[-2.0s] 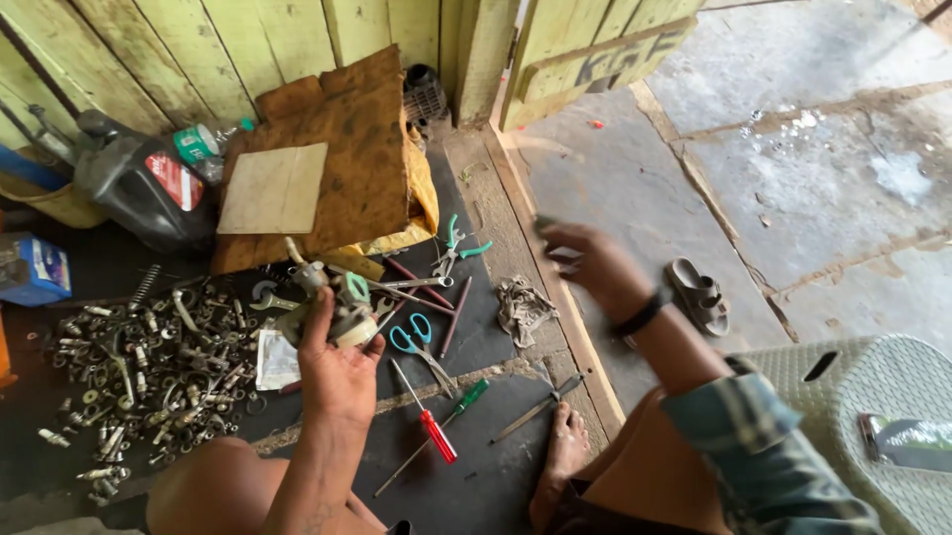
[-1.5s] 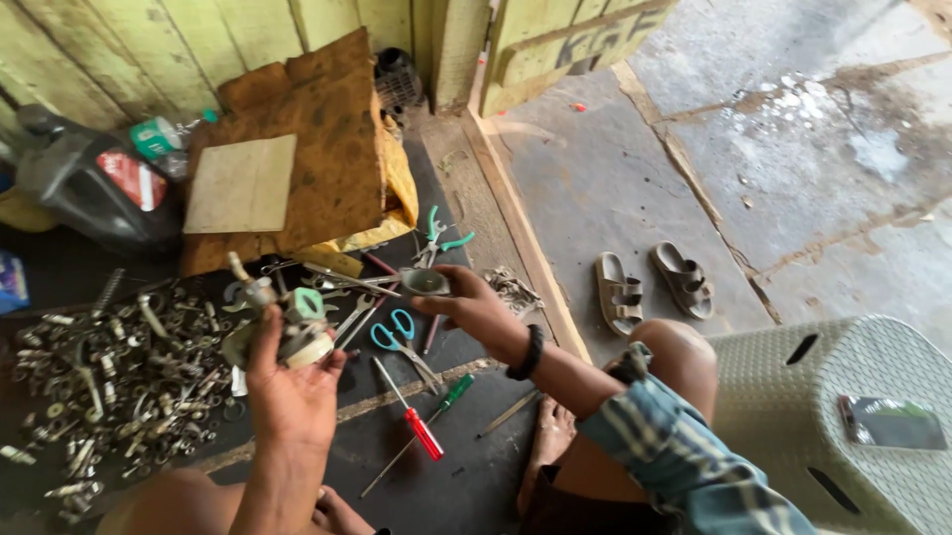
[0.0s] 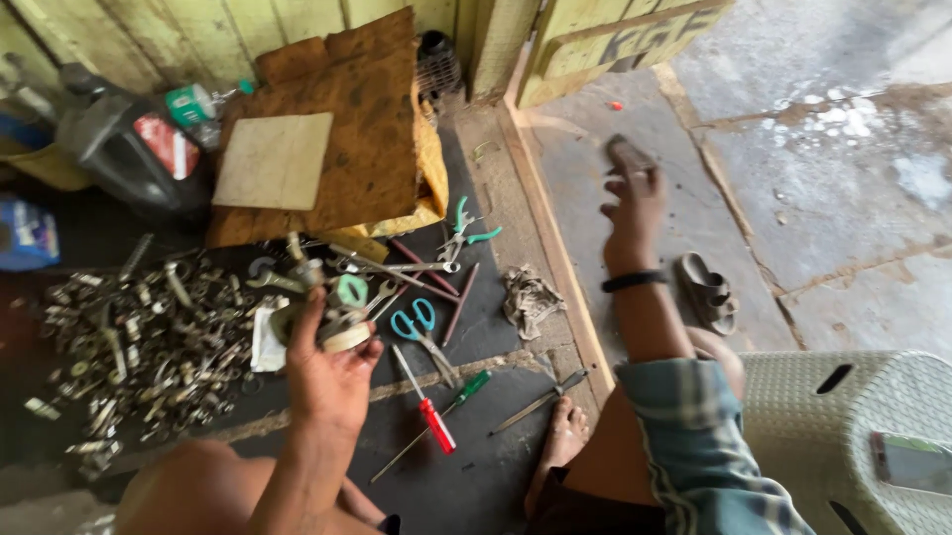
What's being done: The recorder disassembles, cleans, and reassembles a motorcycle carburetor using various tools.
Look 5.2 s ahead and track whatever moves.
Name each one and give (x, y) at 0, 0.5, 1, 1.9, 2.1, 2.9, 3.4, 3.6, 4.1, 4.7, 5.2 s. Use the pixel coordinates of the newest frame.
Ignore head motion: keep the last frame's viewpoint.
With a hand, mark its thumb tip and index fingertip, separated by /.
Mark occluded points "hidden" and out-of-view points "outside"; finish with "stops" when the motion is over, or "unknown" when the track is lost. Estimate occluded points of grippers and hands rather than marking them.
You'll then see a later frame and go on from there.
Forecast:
metal carburetor body with cream float: (335, 315) (327, 324) (329, 325) (314, 317) (305, 315) (340, 317) (421, 333) (420, 334) (417, 340) (425, 336) (422, 329)
small round metal float bowl: (628, 155) (460, 359) (463, 373) (463, 373) (463, 373) hidden hidden hidden hidden hidden hidden
dirty grey-brown rag: (530, 302) (530, 302) (530, 302) (510, 200) (498, 173) (461, 391) (487, 376) (491, 376) (490, 418) (479, 392) (486, 369)
light green flange gasket: (351, 291) (344, 295) (345, 294) (324, 290) (314, 290) (338, 289) (433, 310) (435, 309) (436, 318) (448, 321) (445, 316)
left hand: (312, 298)/(333, 298) (303, 304)/(330, 310) (305, 303)/(333, 309) (277, 310)/(330, 311) (273, 315)/(328, 312) (311, 323)/(383, 307) (389, 323)/(434, 331) (385, 324)/(445, 329) (385, 332)/(446, 338) (397, 326)/(435, 327) (394, 320)/(425, 313)
right hand: (632, 158)/(626, 155) (451, 367)/(464, 352) (502, 344)/(523, 308) (548, 180)/(543, 190) (558, 168)/(536, 155) (429, 347)/(436, 339) (445, 311)/(432, 291) (456, 294)/(433, 295) (463, 328)/(454, 312) (457, 306)/(448, 310) (450, 297)/(440, 303)

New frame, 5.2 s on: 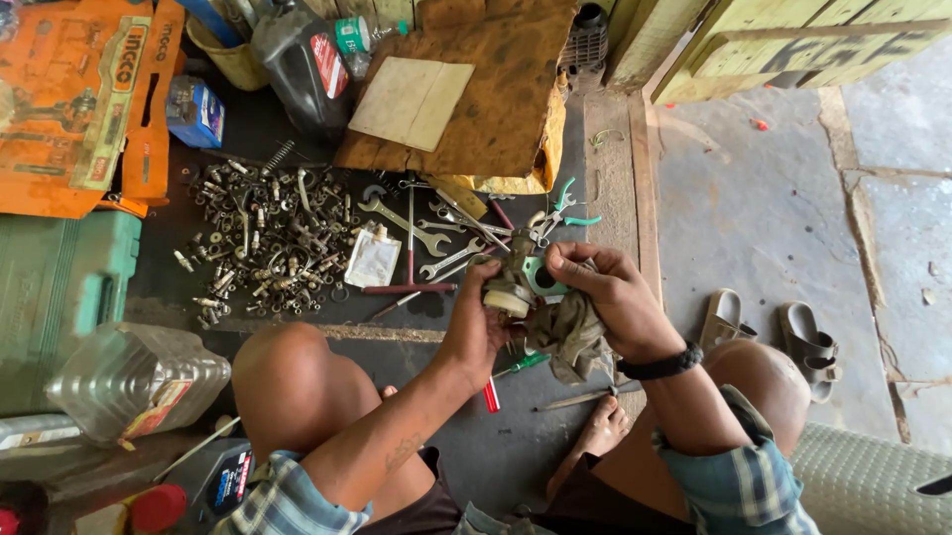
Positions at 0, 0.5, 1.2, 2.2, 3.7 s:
metal carburetor body with cream float: (513, 282) (508, 273) (495, 266) (476, 256) (537, 283)
dirty grey-brown rag: (573, 336) (561, 336) (563, 336) (533, 314) (508, 364)
light green flange gasket: (541, 276) (530, 262) (529, 256) (551, 234) (565, 205)
left hand: (491, 266)/(519, 270) (490, 263)/(521, 271) (472, 256)/(509, 273) (446, 251)/(486, 253) (523, 273)/(535, 279)
right hand: (556, 258)/(543, 261) (540, 261)/(537, 255) (548, 251)/(539, 253) (556, 247)/(540, 243) (573, 228)/(549, 222)

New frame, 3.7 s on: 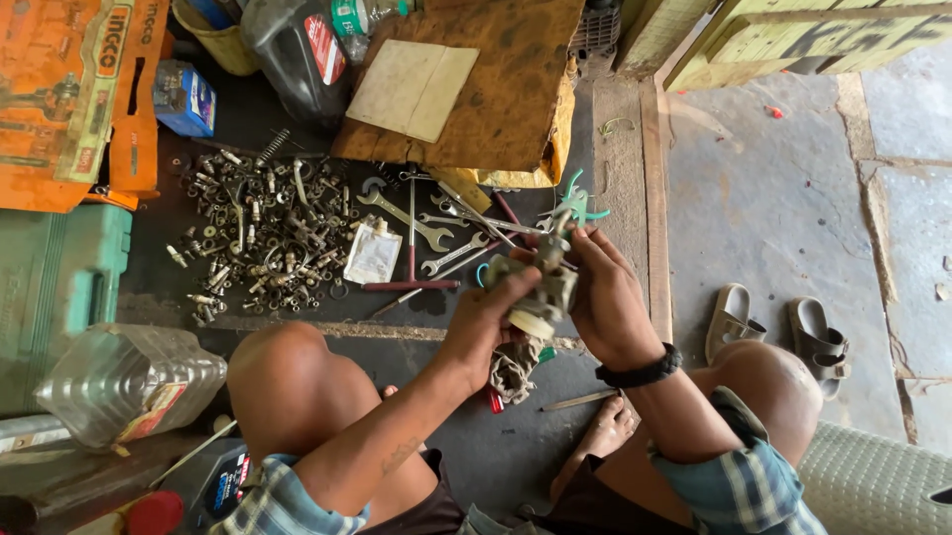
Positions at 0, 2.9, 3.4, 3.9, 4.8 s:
metal carburetor body with cream float: (543, 290) (494, 249) (497, 233) (484, 211) (454, 201)
left hand: (529, 281)/(540, 284) (462, 229)/(498, 252) (472, 217)/(502, 246) (454, 201)/(485, 223) (420, 195)/(452, 214)
right hand: (582, 232)/(555, 226) outside/(932, 422) unknown

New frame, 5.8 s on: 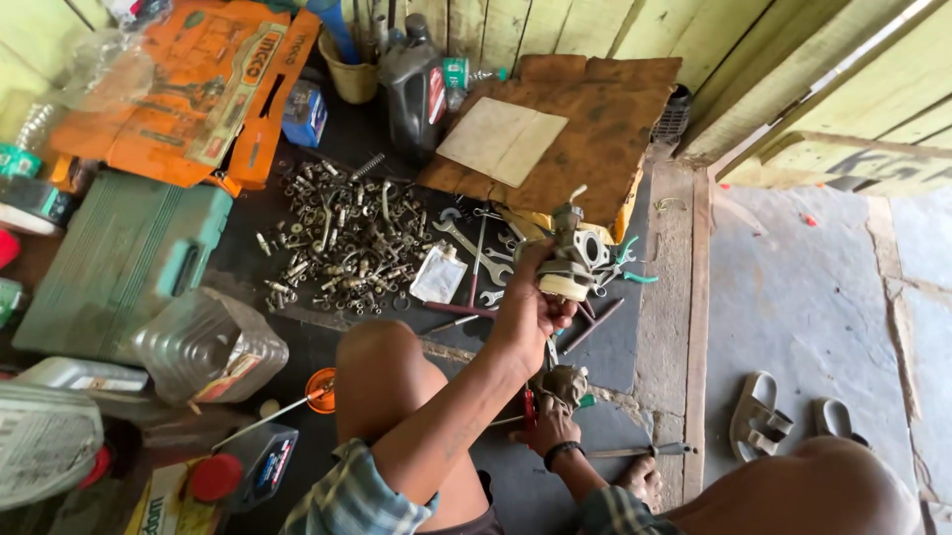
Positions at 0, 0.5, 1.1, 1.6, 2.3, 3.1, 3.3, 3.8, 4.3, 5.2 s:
metal carburetor body with cream float: (570, 260) (563, 269) (571, 284) (577, 325) (489, 340) (502, 338) (510, 339) stops
dirty grey-brown rag: (562, 388) (553, 427) (551, 423) (567, 457) (537, 476) (588, 339) (646, 285) (689, 334) (691, 319) (695, 286)
left hand: (545, 245)/(569, 266) (538, 255)/(557, 283) (544, 270)/(565, 294) (565, 303)/(554, 333) (505, 339)/(478, 352) (543, 325)/(487, 330) (574, 264)/(578, 284) (589, 315)/(653, 345) (607, 391)/(661, 337) (662, 396)/(692, 326)
right hand: (514, 433)/(548, 394) (551, 397)/(560, 407) (539, 412)/(545, 403) (520, 420)/(530, 419) (497, 460)/(505, 456) (571, 332)/(576, 332) (645, 268)/(629, 263) (599, 372)/(613, 320) (647, 361)/(642, 330) (644, 312)/(647, 287)

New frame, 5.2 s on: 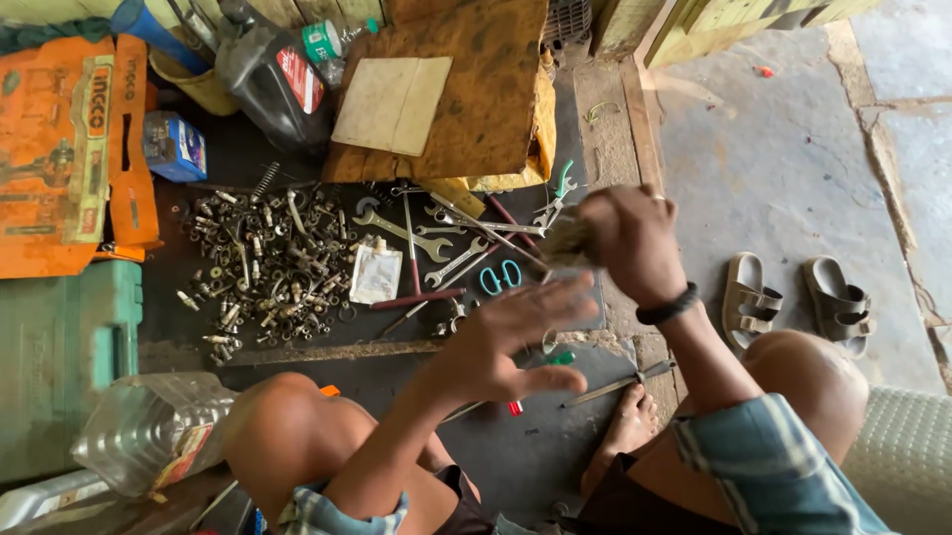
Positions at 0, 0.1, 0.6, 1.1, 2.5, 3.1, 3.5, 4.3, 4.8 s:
metal carburetor body with cream float: (451, 321) hidden hidden hidden (493, 301) (522, 274) (499, 274) (501, 300) (496, 296)
dirty grey-brown rag: (573, 242) (590, 221) (507, 249) (570, 272) (537, 367) stops
left hand: (565, 373)/(580, 288) (474, 325)/(510, 226) (461, 270)/(488, 272) (507, 240)/(525, 235) (491, 285)/(459, 274) (483, 261)/(496, 277) (471, 300)/(507, 275) (447, 272)/(509, 266) (440, 275)/(503, 270)
right hand: (558, 268)/(554, 240) (567, 286)/(567, 245) (508, 294)/(507, 244) (571, 252)/(561, 239) (547, 328)/(550, 272) (538, 295)/(554, 256) (511, 325)/(538, 267) (518, 324)/(525, 307) (514, 320)/(516, 304)

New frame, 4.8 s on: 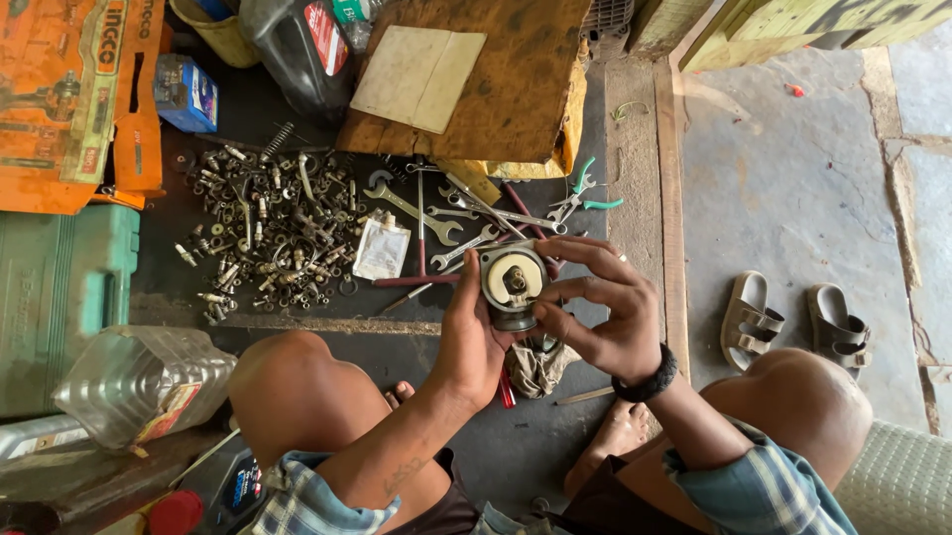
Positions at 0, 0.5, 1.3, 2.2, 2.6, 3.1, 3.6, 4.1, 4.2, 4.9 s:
left hand: (462, 258)/(528, 259) (464, 259)/(523, 256) (459, 257)/(525, 255) (462, 258)/(522, 257) (464, 258)/(525, 256) (461, 256)/(516, 252) stops

